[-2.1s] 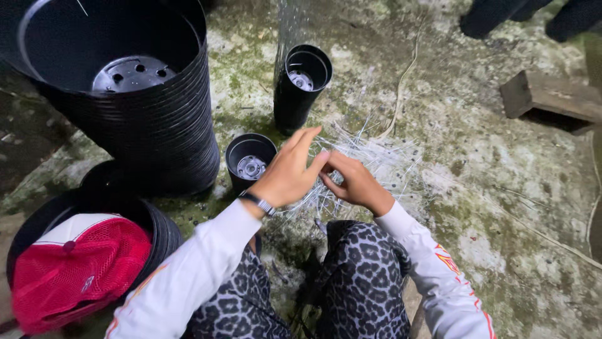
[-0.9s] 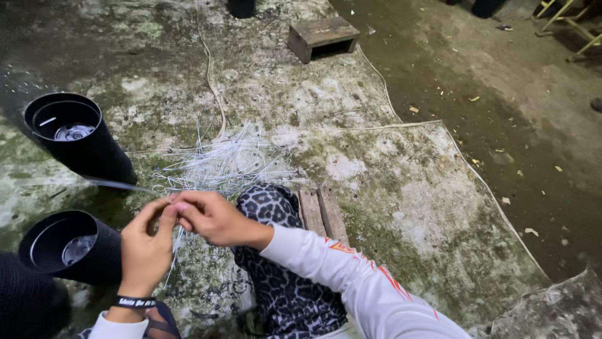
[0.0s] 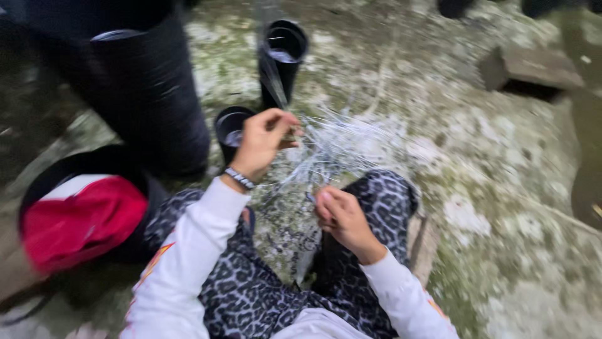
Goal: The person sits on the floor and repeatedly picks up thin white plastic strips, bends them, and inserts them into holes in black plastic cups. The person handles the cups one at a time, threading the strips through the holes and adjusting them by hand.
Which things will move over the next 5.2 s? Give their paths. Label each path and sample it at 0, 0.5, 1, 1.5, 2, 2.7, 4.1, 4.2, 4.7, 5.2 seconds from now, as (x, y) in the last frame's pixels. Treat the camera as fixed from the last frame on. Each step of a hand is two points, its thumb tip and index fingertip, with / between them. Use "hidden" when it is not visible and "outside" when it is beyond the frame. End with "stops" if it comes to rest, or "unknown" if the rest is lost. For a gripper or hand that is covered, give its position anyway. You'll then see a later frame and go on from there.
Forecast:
thin white wire strands: (296, 141) (293, 156) (298, 167) (296, 167) (296, 168) (305, 162) (320, 153) (320, 152) (319, 155) (321, 157)
left hand: (286, 116)/(292, 122) (270, 93)/(277, 98) (271, 103)/(271, 107) (271, 100)/(265, 107) (266, 104)/(264, 109) (269, 105)/(266, 110) (324, 166)/(326, 167) (323, 164)/(324, 166) (319, 165)/(318, 165) (319, 166)/(317, 163)
right hand: (325, 194)/(325, 211) (328, 227)/(329, 239) (338, 227)/(341, 242) (338, 233)/(341, 246) (333, 234)/(333, 238) (351, 220)/(345, 222) (326, 149)/(327, 146) (326, 150)/(325, 148) (326, 153)/(319, 149) (328, 151)/(326, 156)

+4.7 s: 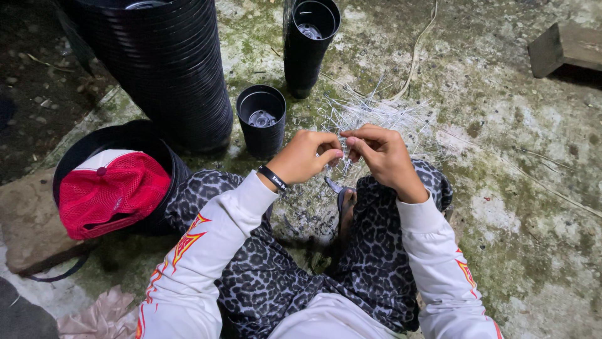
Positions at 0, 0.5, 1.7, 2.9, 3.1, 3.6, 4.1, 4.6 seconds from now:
thin white wire strands: (341, 142) (343, 145) (341, 147) (348, 150) (348, 152) (347, 151) (346, 150) (352, 158)
right hand: (349, 140)/(342, 136) (351, 139)/(348, 144) (344, 148)/(347, 148) (351, 146)/(352, 155) (355, 148)/(350, 153) (351, 153)/(348, 148) (352, 152)/(349, 149) (356, 150)/(357, 152)

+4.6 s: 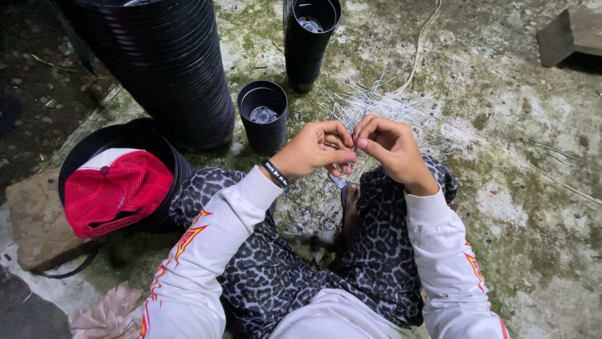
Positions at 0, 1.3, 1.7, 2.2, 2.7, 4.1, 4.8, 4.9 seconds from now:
thin white wire strands: (357, 151) (338, 145) (338, 146) (338, 141) (335, 141) (316, 114) stops
left hand: (351, 154)/(350, 147) (335, 126)/(349, 99) (336, 130)/(347, 110) (337, 121)/(334, 116) (335, 120)/(337, 119) (307, 64)/(296, 18) (285, 56)/(272, 17) (285, 56)/(275, 23)
right hand: (360, 143)/(362, 144) (339, 150)/(339, 155) (339, 151)/(333, 155) (333, 146)/(337, 150) (334, 146)/(332, 156) (329, 150)/(320, 150) (376, 155)/(373, 175) (383, 153)/(380, 176)

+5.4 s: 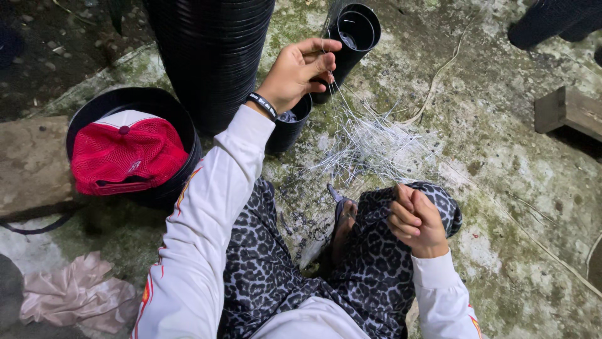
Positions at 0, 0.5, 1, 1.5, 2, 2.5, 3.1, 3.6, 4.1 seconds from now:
thin white wire strands: (356, 122) (356, 124) (358, 121) (370, 124) (366, 122) (364, 123) (375, 125) (399, 122) (448, 113)
left hand: (332, 59)/(337, 50) (329, 58)/(324, 69) (327, 57)/(322, 63) (367, 115)/(365, 112) (364, 124)/(365, 114) (363, 125)/(363, 117) (357, 140)/(356, 138) (357, 136)/(359, 137) (356, 138)/(353, 139)
right hand: (419, 190)/(413, 208) (396, 204)/(401, 211) (397, 185)/(404, 189) (371, 147)/(374, 131) (357, 130)/(363, 116) (355, 132)/(359, 121) (395, 116)/(399, 112) (454, 106)/(446, 110) (521, 105)/(509, 112)

